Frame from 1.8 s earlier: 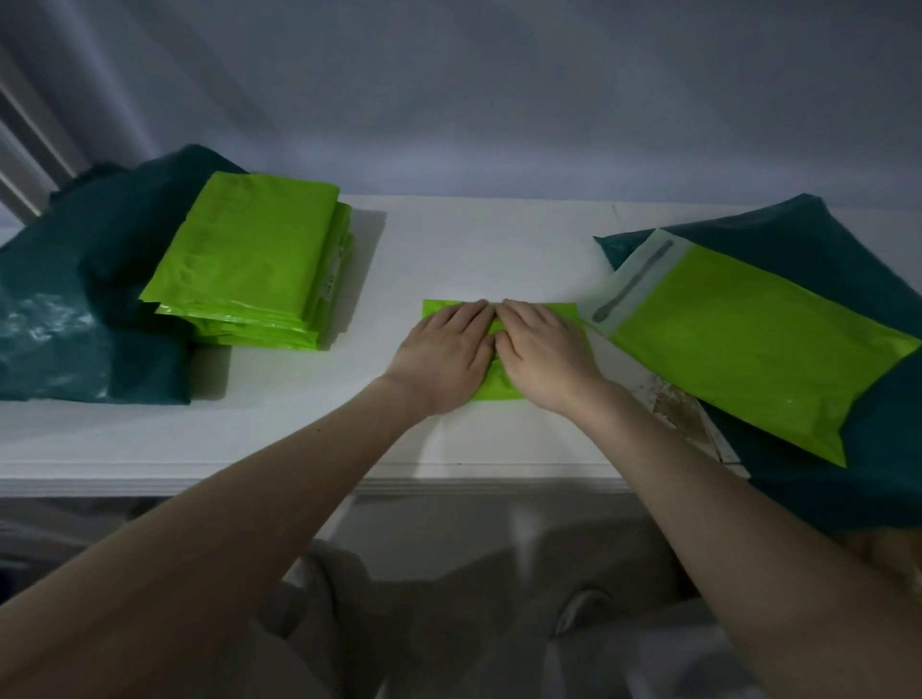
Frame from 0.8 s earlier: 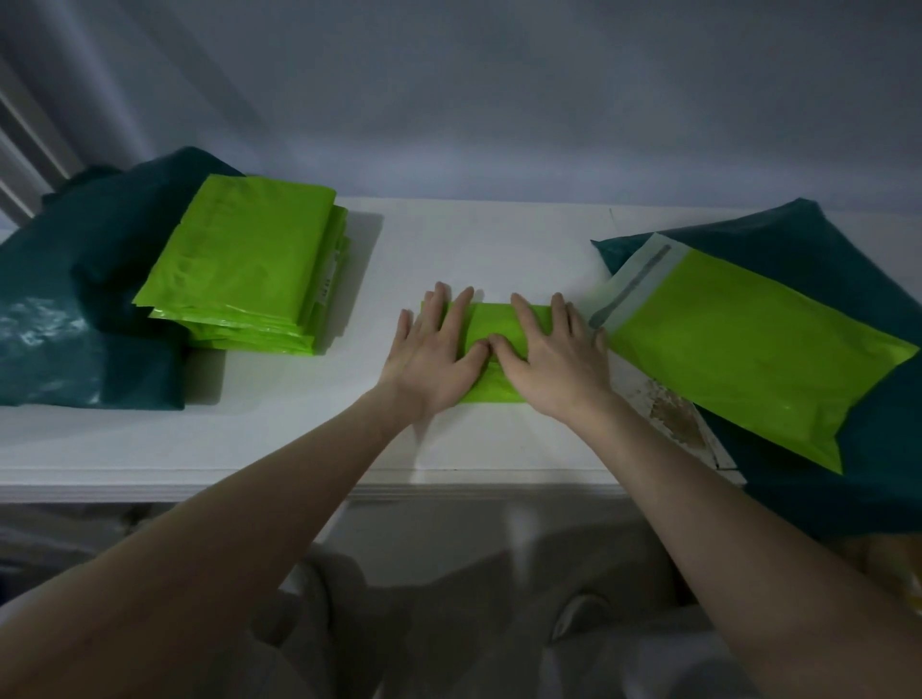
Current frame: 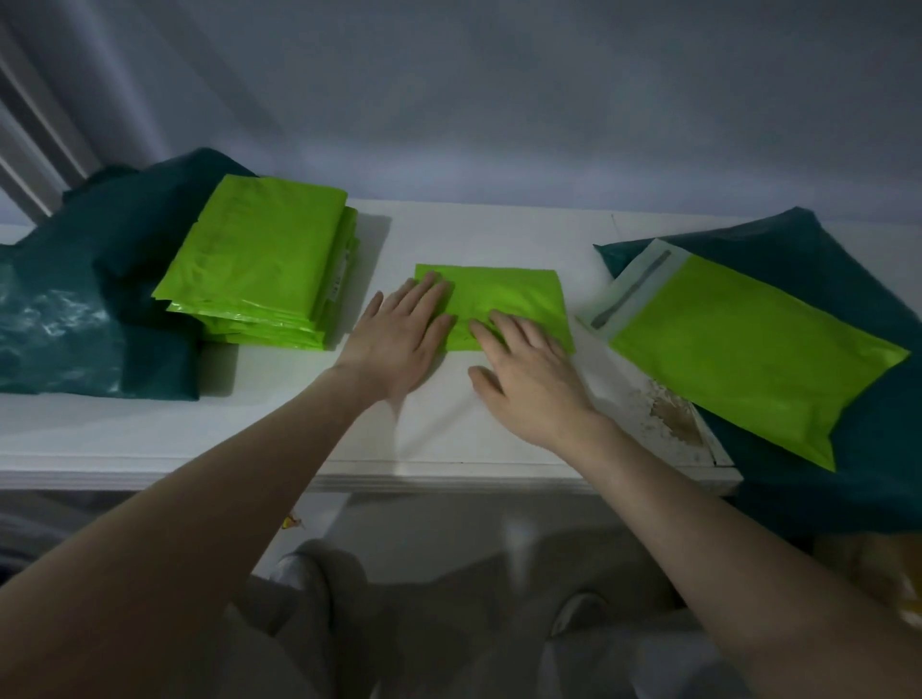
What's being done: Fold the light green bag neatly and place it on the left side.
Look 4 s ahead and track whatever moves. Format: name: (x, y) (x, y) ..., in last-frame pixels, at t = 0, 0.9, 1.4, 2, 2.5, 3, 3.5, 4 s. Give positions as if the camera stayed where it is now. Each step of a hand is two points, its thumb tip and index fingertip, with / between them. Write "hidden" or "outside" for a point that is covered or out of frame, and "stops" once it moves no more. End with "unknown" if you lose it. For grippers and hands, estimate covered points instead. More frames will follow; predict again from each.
light green mailer bag: (491, 307) (500, 288) (498, 287) (499, 284) (503, 281) (490, 302) (480, 311) (475, 276)
left hand: (448, 317)/(445, 280) (463, 341)/(447, 298) (484, 334)/(476, 296) (524, 327)/(505, 287) (538, 333)/(523, 314) (471, 351)/(453, 341) (448, 304)/(425, 277) (440, 276)/(429, 236)
right hand: (473, 365)/(473, 316) (459, 333)/(466, 312) (493, 333)/(503, 320) (528, 342)/(545, 323) (544, 335)/(538, 315) (513, 321)/(539, 297) (496, 306)/(528, 286) (490, 285)/(514, 254)

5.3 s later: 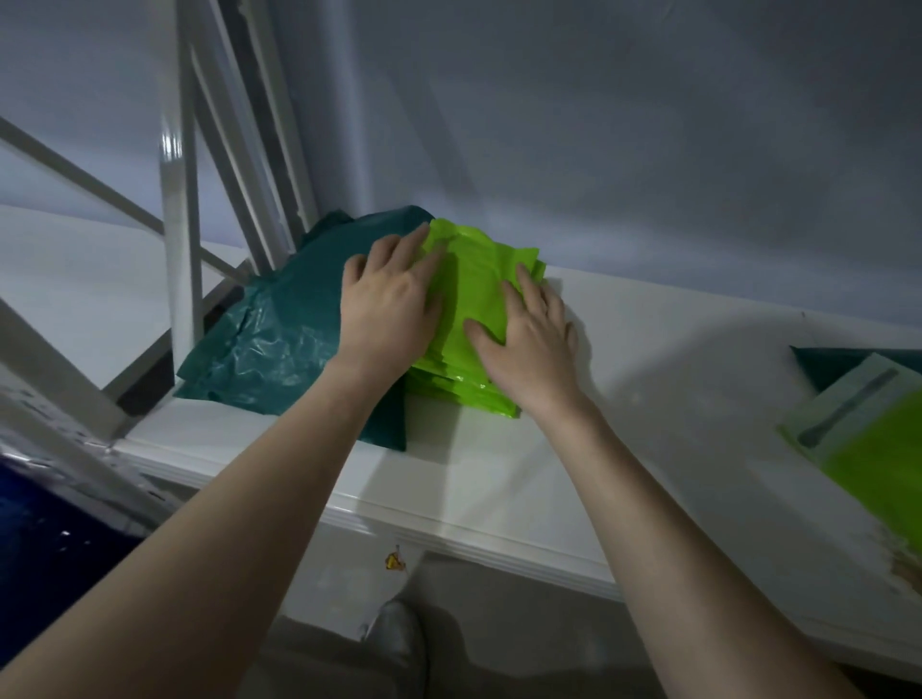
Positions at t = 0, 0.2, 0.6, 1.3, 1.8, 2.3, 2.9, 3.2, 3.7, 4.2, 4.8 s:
light green mailer bag: (468, 295) (469, 300) (469, 299) (451, 290) (421, 291) stops
light green mailer bag: (886, 454) (886, 454) (886, 454) (886, 454) (886, 454) (886, 454) (875, 486) (853, 478) (777, 436) (719, 329) (649, 326)
left hand: (435, 292)/(439, 247) (450, 296)/(448, 261) (473, 309)/(446, 266) (544, 298)/(521, 228) (671, 313)/(647, 241) (828, 376)/(802, 299) outside outside/(910, 449) (789, 422)/(752, 370) (758, 339)/(745, 356) (677, 328)/(664, 327)
right hand: (466, 318)/(504, 275) (473, 320)/(506, 278) (471, 325)/(507, 274) (563, 301)/(594, 242) (722, 339)/(754, 278) (904, 403)/outside outside outside outside (838, 369)/(874, 339) (747, 346)/(766, 338)

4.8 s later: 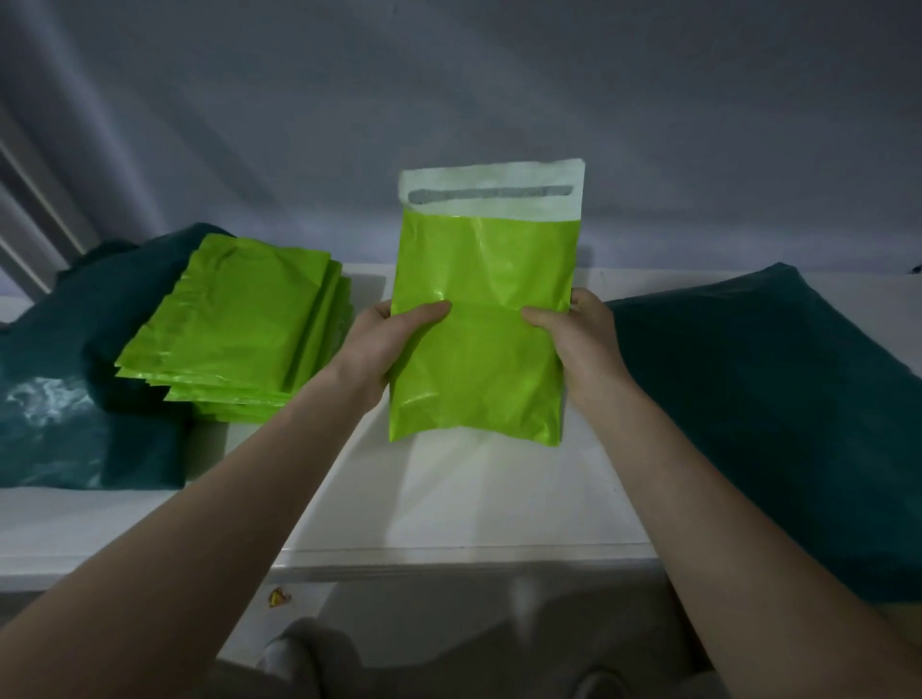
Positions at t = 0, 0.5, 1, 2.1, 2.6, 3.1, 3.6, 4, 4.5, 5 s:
light green mailer bag: (484, 306) (478, 314) (508, 288) (488, 389) (487, 382) (488, 386) (486, 388) (492, 398) (497, 391) (508, 371)
left hand: (449, 308)/(446, 308) (446, 302)/(440, 306) (415, 283)/(434, 312) (421, 368)/(409, 361) (467, 377)/(460, 385) (465, 365)/(453, 355) (427, 354)/(411, 330) (429, 367)/(413, 344) (429, 362)/(397, 344) (420, 341)/(420, 341)
right hand: (520, 312)/(533, 303) (548, 303)/(531, 326) (584, 284)/(582, 307) (546, 370)/(564, 368) (492, 384)/(499, 387) (502, 386)/(511, 386) (546, 375)/(556, 345) (559, 381)/(562, 349) (560, 382)/(549, 379) (570, 361)/(565, 364)

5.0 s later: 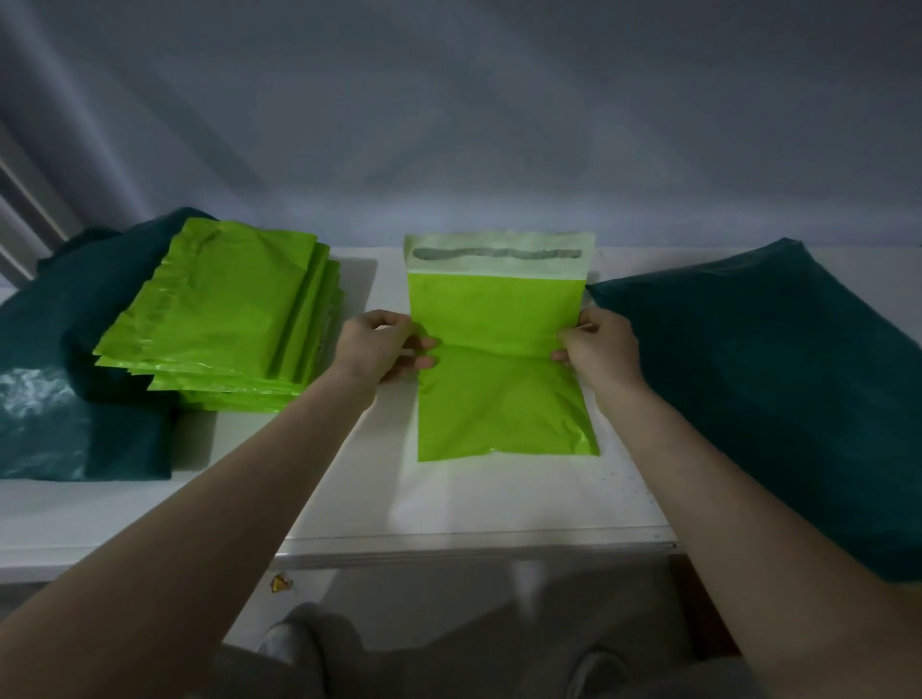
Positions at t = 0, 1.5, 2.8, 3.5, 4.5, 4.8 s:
light green mailer bag: (500, 353) (495, 380) (500, 381) (493, 382) (498, 376) (509, 365)
left hand: (411, 325)/(411, 325) (453, 357)/(429, 327) (453, 366)/(432, 336) (482, 360)/(484, 333) (478, 357)/(448, 316) (462, 338)/(456, 303)
right hand: (566, 342)/(561, 346) (541, 375)/(548, 334) (542, 375)/(547, 345) (493, 359)/(486, 345) (485, 379)/(488, 340) (492, 378)/(493, 345)

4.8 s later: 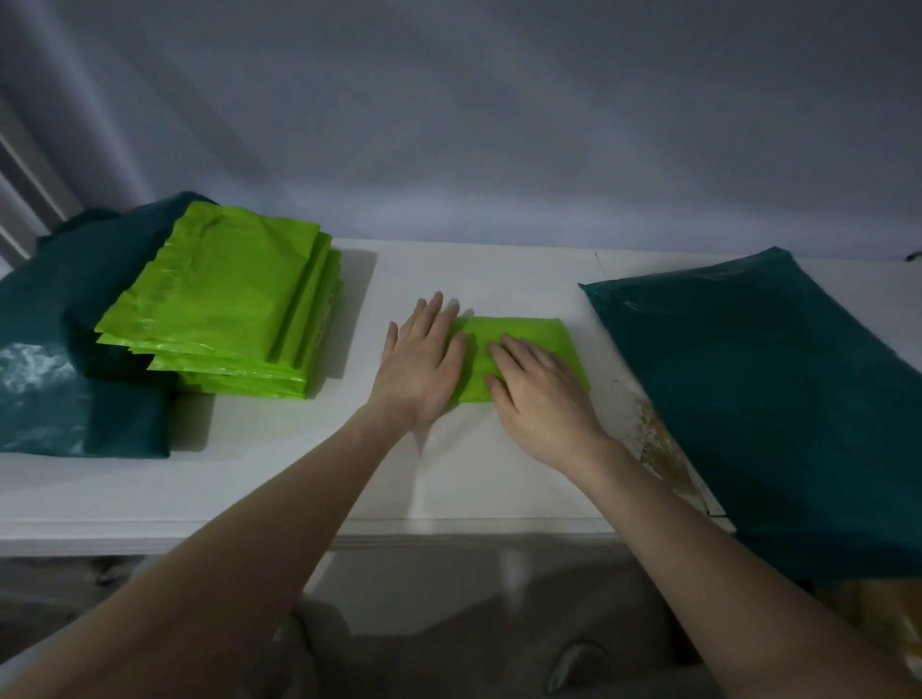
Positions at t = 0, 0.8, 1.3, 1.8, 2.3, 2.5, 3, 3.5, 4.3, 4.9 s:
light green mailer bag: (504, 359) (497, 332) (498, 331) (496, 331) (493, 332) (491, 334) (490, 331) (472, 343) (453, 318) (369, 265)
left hand: (460, 331)/(455, 296) (434, 394)/(427, 369) (443, 401)/(430, 384) (463, 383)/(455, 344) (483, 372)/(462, 353) (503, 400)/(491, 377) (532, 388)/(517, 354) (496, 377)/(466, 358) (421, 316)/(421, 285) (346, 262)/(315, 216)
right hand: (488, 371)/(490, 339) (452, 388)/(455, 366) (456, 389)/(460, 372) (493, 390)/(497, 373) (518, 391)/(519, 364) (520, 389)/(517, 362) (549, 382)/(556, 369) (505, 366)/(504, 328) (475, 330)/(492, 296) (352, 281)/(384, 263)

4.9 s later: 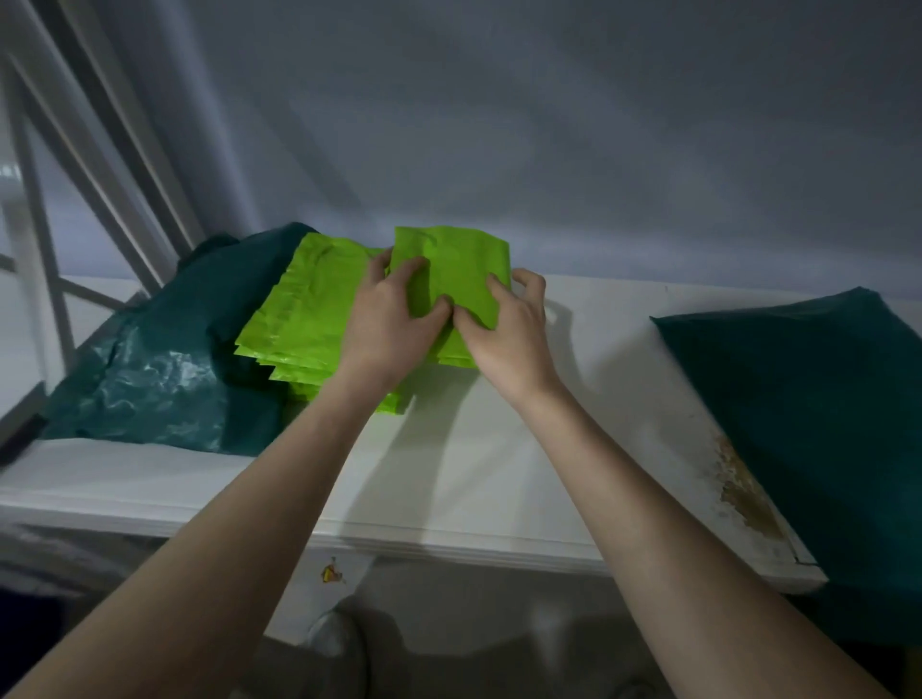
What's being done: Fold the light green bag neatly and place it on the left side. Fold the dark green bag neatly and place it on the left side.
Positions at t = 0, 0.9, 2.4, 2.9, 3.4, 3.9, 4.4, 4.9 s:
light green mailer bag: (449, 293) (356, 293) (343, 296) (328, 294) stops
large dark green mailer bag: (828, 440) (828, 440) (828, 440) (828, 440) (828, 440) (910, 469) (878, 476) (787, 484)
left hand: (446, 293)/(419, 251) (319, 292)/(317, 246) (374, 270)/(366, 234) (548, 288)/(538, 243) (712, 374)/(693, 322) (762, 415)/(737, 394) (757, 382)/(751, 396) (706, 392)/(703, 377)
right hand: (451, 310)/(475, 294) (329, 309)/(361, 253) (389, 288)/(404, 234) (556, 283)/(580, 227) (732, 356)/(761, 301) (743, 422)/(771, 376) (745, 383)/(744, 350) (708, 384)/(690, 337)

